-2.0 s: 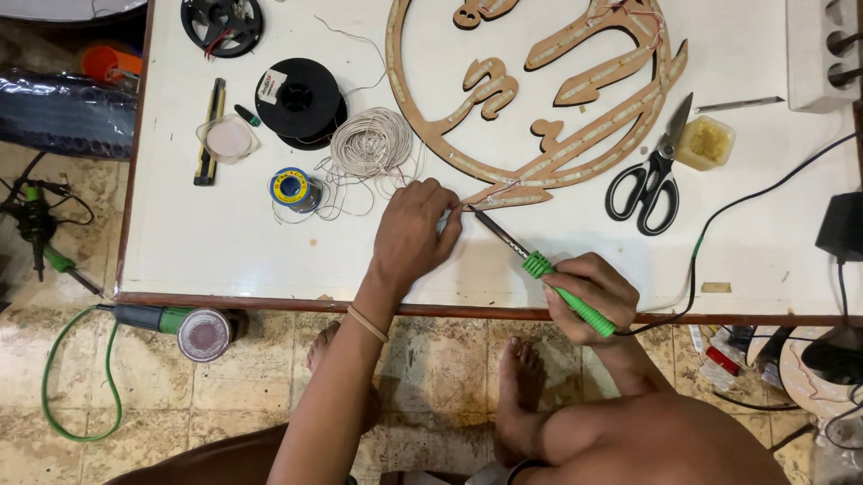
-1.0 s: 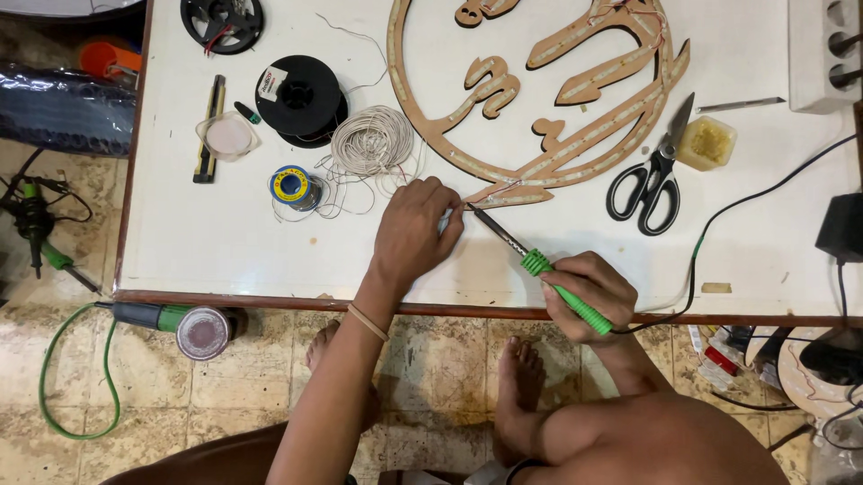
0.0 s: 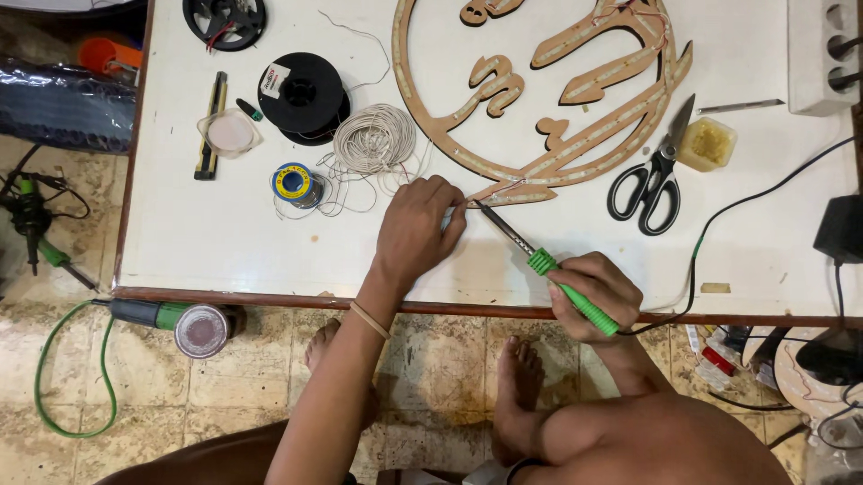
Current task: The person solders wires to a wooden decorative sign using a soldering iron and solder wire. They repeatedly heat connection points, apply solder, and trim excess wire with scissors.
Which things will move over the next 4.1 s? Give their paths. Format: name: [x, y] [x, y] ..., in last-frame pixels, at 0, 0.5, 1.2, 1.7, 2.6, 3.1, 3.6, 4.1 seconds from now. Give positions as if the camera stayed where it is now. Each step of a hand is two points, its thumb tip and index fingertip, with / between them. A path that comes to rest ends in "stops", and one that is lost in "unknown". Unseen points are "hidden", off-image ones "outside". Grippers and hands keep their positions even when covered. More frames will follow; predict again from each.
green soldering iron: [543, 263] [540, 263] [540, 263] [540, 263] [541, 263] [540, 262] [589, 236] [588, 236]
right hand: [553, 281]/[550, 276] [550, 280]/[546, 275] [549, 281]/[544, 276] [551, 280]/[546, 275] [552, 282]/[547, 277] [553, 281]/[543, 274] [601, 257]/[598, 248] [600, 256]/[600, 248]

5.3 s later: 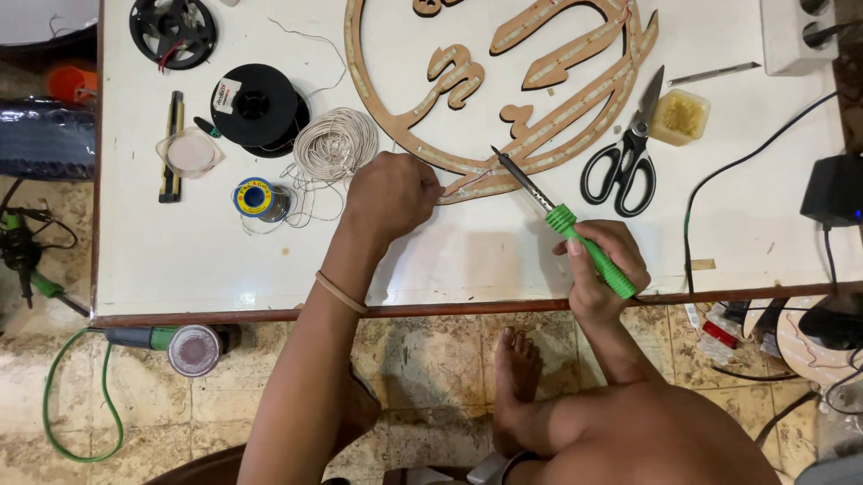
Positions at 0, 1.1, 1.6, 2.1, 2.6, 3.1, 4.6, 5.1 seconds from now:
green soldering iron: [562, 220] [562, 217] [561, 216] [563, 215] [570, 212] [584, 208] [741, 101] [745, 104]
left hand: [425, 189]/[430, 197] [445, 211]/[447, 206] [431, 204]/[445, 202] [432, 204]/[444, 201] [454, 195]/[449, 194] [439, 197]/[440, 192] [454, 208]/[444, 179] [454, 210]/[442, 178]
right hand: [576, 240]/[576, 229] [576, 237]/[576, 228] [576, 235]/[574, 226] [578, 234]/[576, 224] [585, 232]/[584, 223] [599, 227]/[597, 214] [790, 115]/[742, 124] [775, 112]/[740, 132]

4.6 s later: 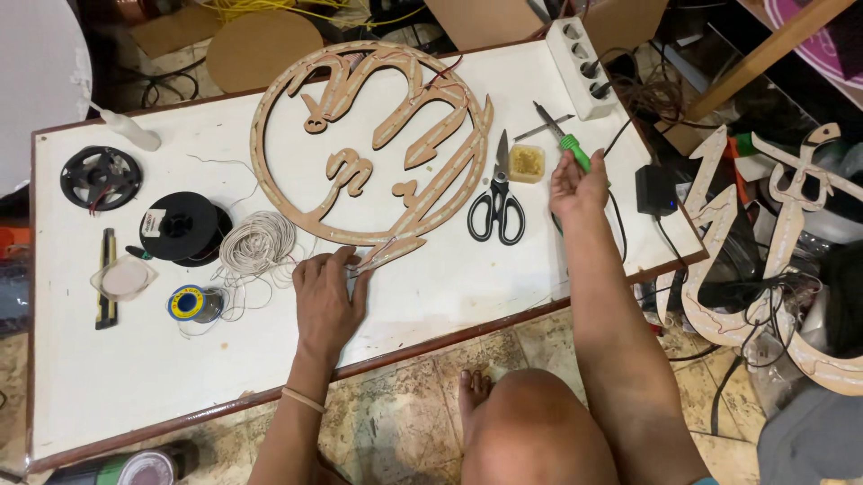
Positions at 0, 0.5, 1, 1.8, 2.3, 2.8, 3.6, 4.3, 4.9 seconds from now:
black-handled scissors: [499, 187] [499, 187] [499, 187] [499, 187] [499, 187] [499, 187] [499, 187] [496, 185] [484, 197]
coil of white wire: [258, 242] [258, 242] [258, 242] [258, 242] [258, 242] [258, 242] [262, 249] [256, 264] [256, 264]
left hand: [367, 272]/[351, 250] [367, 273]/[350, 250] [381, 278]/[366, 248] [379, 283]/[367, 258] [378, 281]/[372, 267] [387, 282]/[387, 269] [288, 266]/[268, 242] [378, 275]/[379, 265] [374, 265]/[375, 266]
right hand: [601, 146]/[576, 158] [586, 147]/[570, 165] [437, 248]/[431, 244] [380, 225]/[375, 210] [369, 239]/[367, 228] [373, 247]/[369, 231] [363, 250]/[356, 236] [487, 204]/[505, 191] [471, 216]/[496, 197]

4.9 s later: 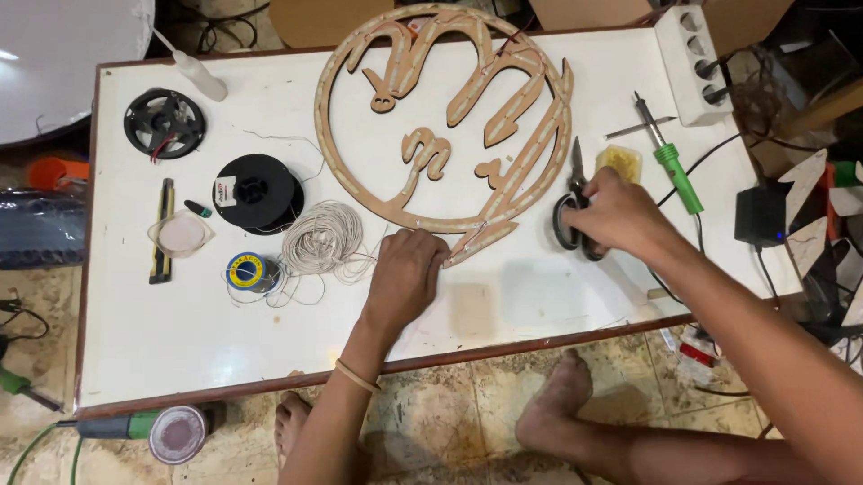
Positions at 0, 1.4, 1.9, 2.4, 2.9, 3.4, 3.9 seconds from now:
black-handled scissors: [578, 198] [496, 259] [490, 255] [482, 256] [497, 253] stops
left hand: [445, 255]/[444, 256] [411, 244]/[413, 244] [413, 244]/[413, 244] [412, 245]/[412, 243] [412, 254]/[408, 242] [409, 247]/[410, 249] [410, 244]/[411, 247]
right hand: [562, 218]/[590, 200] [523, 282]/[498, 250] [519, 275]/[494, 247] [516, 262]/[487, 249] [529, 274]/[504, 246] [519, 273]/[495, 252] [520, 274]/[497, 249]

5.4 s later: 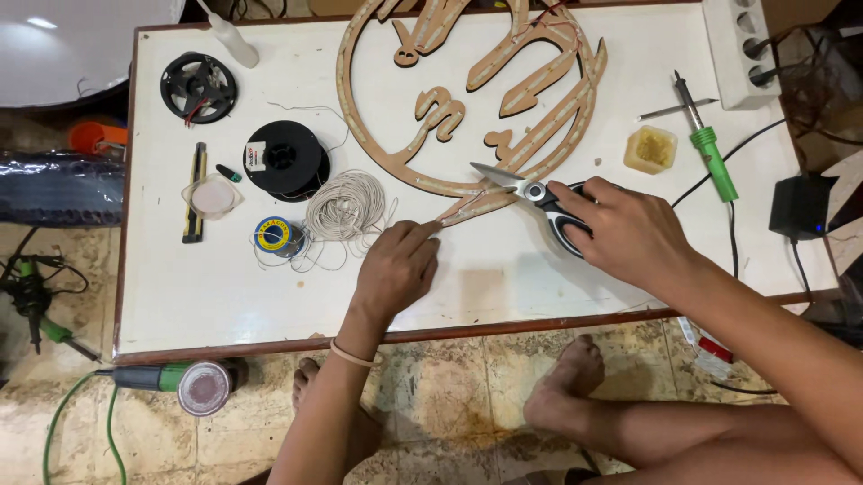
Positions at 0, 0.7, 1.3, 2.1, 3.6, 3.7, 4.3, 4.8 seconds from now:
black-handled scissors: [546, 199] [565, 192] [593, 170] [607, 230] [610, 240] stops
round wooden calligraphy sign: [465, 81] [465, 81] [465, 81] [465, 81] [444, 109] [443, 120] [450, 149] [450, 152]
coil of white wire: [345, 206] [345, 206] [345, 206] [345, 206] [343, 234] [344, 243] [336, 267] [354, 285]
left hand: [433, 244]/[438, 245] [438, 244]/[437, 249] [421, 227]/[421, 226] [409, 212]/[406, 213] [449, 229]/[442, 228] [450, 232]/[443, 232] [440, 250]/[440, 248] [356, 247]/[360, 249]
right hand: [567, 226]/[552, 190] [581, 222]/[570, 182] [601, 205]/[602, 162] [607, 252]/[618, 219] [556, 222]/[521, 184] [556, 228]/[518, 192] [530, 212]/[522, 194] [411, 288]/[396, 258]

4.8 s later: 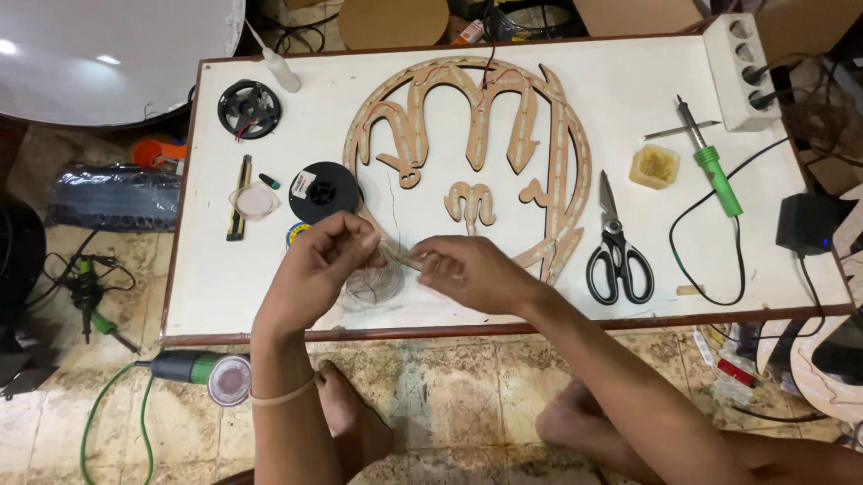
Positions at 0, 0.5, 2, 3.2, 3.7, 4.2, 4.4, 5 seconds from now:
coil of white wire: [374, 280] [362, 277] [290, 202] [403, 111] [363, 112] [356, 159] stops
black wire spool with white label: [324, 193] [324, 193] [324, 193] [279, 190] [270, 210] [259, 209] stops
blue and yellow solder spool: [298, 236] [298, 236] [298, 236] [298, 236] [298, 236] [304, 240] [306, 242] [313, 248]
left hand: [378, 239]/[381, 241] [386, 238]/[384, 232] [264, 208]/[251, 201] [269, 185]/[259, 201] [262, 213]/[255, 234] [350, 200]/[350, 196] [361, 224]/[357, 215] [321, 229]/[304, 205]
right hand: [425, 281]/[413, 255] [383, 280]/[386, 251] [461, 225]/[459, 214] [427, 97]/[418, 92] [379, 93]/[378, 84] [392, 137]/[391, 94] [408, 166]/[396, 161] [446, 190]/[449, 188]

